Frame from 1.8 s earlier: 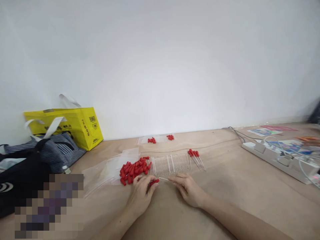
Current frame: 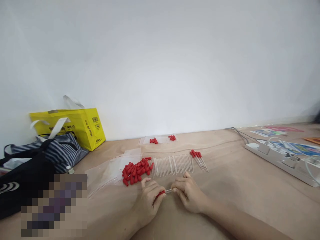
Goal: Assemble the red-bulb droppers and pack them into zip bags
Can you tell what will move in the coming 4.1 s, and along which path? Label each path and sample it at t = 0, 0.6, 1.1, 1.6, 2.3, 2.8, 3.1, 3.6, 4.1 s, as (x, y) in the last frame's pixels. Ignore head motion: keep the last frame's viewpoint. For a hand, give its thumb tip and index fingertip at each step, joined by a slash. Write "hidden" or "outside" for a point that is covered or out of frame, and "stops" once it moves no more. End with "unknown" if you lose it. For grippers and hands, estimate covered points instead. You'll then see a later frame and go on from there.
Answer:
red rubber bulb: (161, 193) (164, 176) (193, 154) (189, 153) stops
clear glass dropper tube: (170, 191) (174, 177) (197, 163) (193, 160) hidden hidden hidden (193, 162) (193, 162)
clear glass dropper tube: hidden hidden hidden hidden hidden hidden (182, 162) (175, 183) (176, 183)
left hand: (165, 193)/(165, 198) (157, 185)/(160, 174) (155, 186)/(157, 182) (155, 187)/(158, 184) (156, 187)/(158, 185) (152, 182)/(153, 181) (152, 166)/(150, 165) (151, 163)/(151, 163) (160, 193)/(163, 192)
right hand: (175, 189)/(173, 195) (180, 180)/(176, 181) (198, 164)/(196, 161) (195, 161)/(193, 161) unknown

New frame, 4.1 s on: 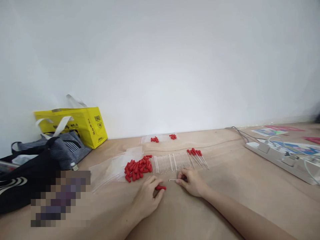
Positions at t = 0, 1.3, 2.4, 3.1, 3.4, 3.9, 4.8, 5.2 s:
red rubber bulb: (161, 188) (159, 186) (158, 187) (192, 152) (191, 151) (190, 151) hidden hidden
clear glass dropper tube: (176, 179) (170, 186) (169, 184) (196, 158) (195, 159) hidden hidden hidden
left hand: (161, 189)/(164, 188) (162, 186)/(164, 190) (163, 186)/(164, 189) (149, 176)/(150, 170) (148, 176)/(149, 172) (147, 176)/(147, 173) (153, 187)/(155, 188) (160, 191)/(160, 187)
right hand: (178, 180)/(180, 182) (177, 186)/(172, 189) (176, 184)/(171, 184) (197, 158)/(197, 158) (196, 158)/(197, 160) (192, 158)/(194, 162) (185, 180)/(187, 182) (180, 188)/(182, 183)

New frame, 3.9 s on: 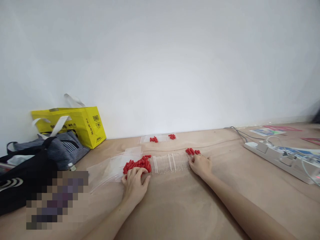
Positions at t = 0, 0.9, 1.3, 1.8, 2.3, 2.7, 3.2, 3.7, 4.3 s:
red rubber bulb: hidden (158, 188) (158, 189) (160, 181) (159, 180) (159, 183) (161, 188) (161, 188) (161, 185)
clear glass dropper tube: hidden (177, 180) (175, 185) (175, 175) (169, 181) (168, 183) (170, 186) (169, 188) (169, 184)
left hand: (146, 176)/(146, 173) (152, 188)/(154, 189) (159, 192)/(160, 188) (161, 183)/(164, 182) (161, 182)/(164, 183) (162, 184)/(165, 186) (164, 187)/(166, 192) (165, 188)/(168, 191) (164, 189)/(166, 187)
right hand: (192, 159)/(193, 163) (184, 181)/(186, 182) (179, 189)/(181, 184) (179, 176)/(179, 180) (174, 184)/(173, 187) (175, 185)/(172, 189) (177, 186)/(173, 189) (175, 187)/(172, 192) (172, 184)/(170, 188)

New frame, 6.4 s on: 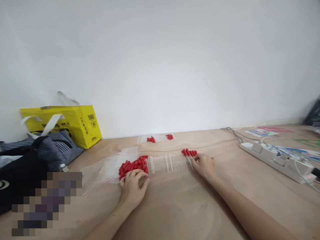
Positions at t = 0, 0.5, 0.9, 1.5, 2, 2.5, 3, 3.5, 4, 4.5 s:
red rubber bulb: hidden hidden hidden (156, 193) (156, 188) (157, 184) (156, 185) (158, 191) (159, 194) (157, 190)
clear glass dropper tube: hidden hidden hidden (171, 185) (169, 186) (168, 182) (167, 185) (168, 189) (169, 191) (167, 188)
left hand: (146, 179)/(148, 178) (143, 168)/(142, 166) (145, 160)/(141, 165) (158, 192)/(159, 194) (159, 188)/(161, 190) (158, 186)/(160, 185) (160, 185)/(162, 188) (162, 191)/(164, 194) (162, 194)/(164, 197) (161, 189)/(160, 194)
right hand: (193, 159)/(195, 163) (187, 159)/(188, 164) (185, 159)/(187, 164) (177, 187)/(180, 189) (173, 189)/(175, 187) (173, 183)/(173, 187) (172, 188)/(170, 192) (175, 188)/(172, 192) (173, 189)/(170, 194) (172, 186)/(171, 189)

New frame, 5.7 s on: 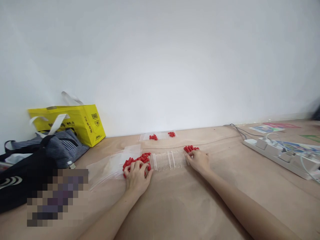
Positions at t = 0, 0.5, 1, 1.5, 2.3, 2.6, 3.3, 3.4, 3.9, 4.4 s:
red rubber bulb: hidden hidden (163, 183) (160, 176) (160, 180) (161, 182) (161, 185) (162, 186) (162, 187) (164, 172)
clear glass dropper tube: hidden hidden (182, 156) (173, 174) (170, 181) (171, 183) (171, 183) (171, 183) (171, 185) (174, 174)
left hand: (150, 170)/(148, 168) (148, 167)/(146, 169) (160, 184)/(162, 185) (161, 178)/(163, 178) (164, 181)/(164, 184) (165, 182)/(165, 186) (166, 185)/(166, 189) (166, 185)/(166, 190) (166, 187)/(167, 192) (161, 178)/(162, 172)
right hand: (188, 154)/(189, 157) (187, 157)/(185, 155) (186, 159)/(184, 161) (179, 176)/(177, 180) (177, 184)/(172, 186) (180, 183)/(174, 185) (177, 182)/(173, 186) (177, 183)/(173, 186) (175, 182)/(173, 188) (181, 176)/(176, 176)

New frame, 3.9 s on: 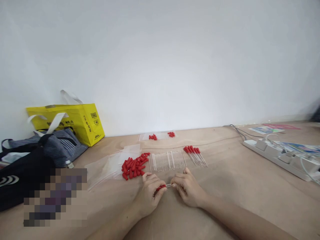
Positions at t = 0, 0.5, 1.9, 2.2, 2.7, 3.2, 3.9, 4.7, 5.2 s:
red rubber bulb: (161, 187) (164, 173) (184, 151) (184, 151) (184, 151) (184, 151) (184, 151) hidden hidden
clear glass dropper tube: (170, 185) (174, 175) hidden hidden (190, 160) (190, 160) (190, 160) hidden hidden
red rubber bulb: hidden hidden (149, 171) (158, 184) (157, 177) (157, 178) (159, 187) (182, 152) (182, 151)
clear glass dropper tube: hidden hidden hidden (181, 158) (168, 176) (167, 179) (168, 185) (187, 158) hidden
left hand: (166, 187)/(166, 193) (160, 178)/(161, 173) (149, 171)/(147, 174) (155, 187)/(157, 186) (158, 178)/(160, 180) (159, 179)/(162, 181) (164, 186)/(164, 190) (147, 171)/(146, 168) (149, 169)/(146, 169)
right hand: (175, 183)/(172, 189) (181, 176)/(175, 176) (185, 156)/(184, 155) (184, 159)/(183, 162) (175, 180)/(169, 181) (173, 183)/(167, 185) (173, 183)/(170, 188) (188, 158)/(187, 157) (185, 155)/(185, 158)

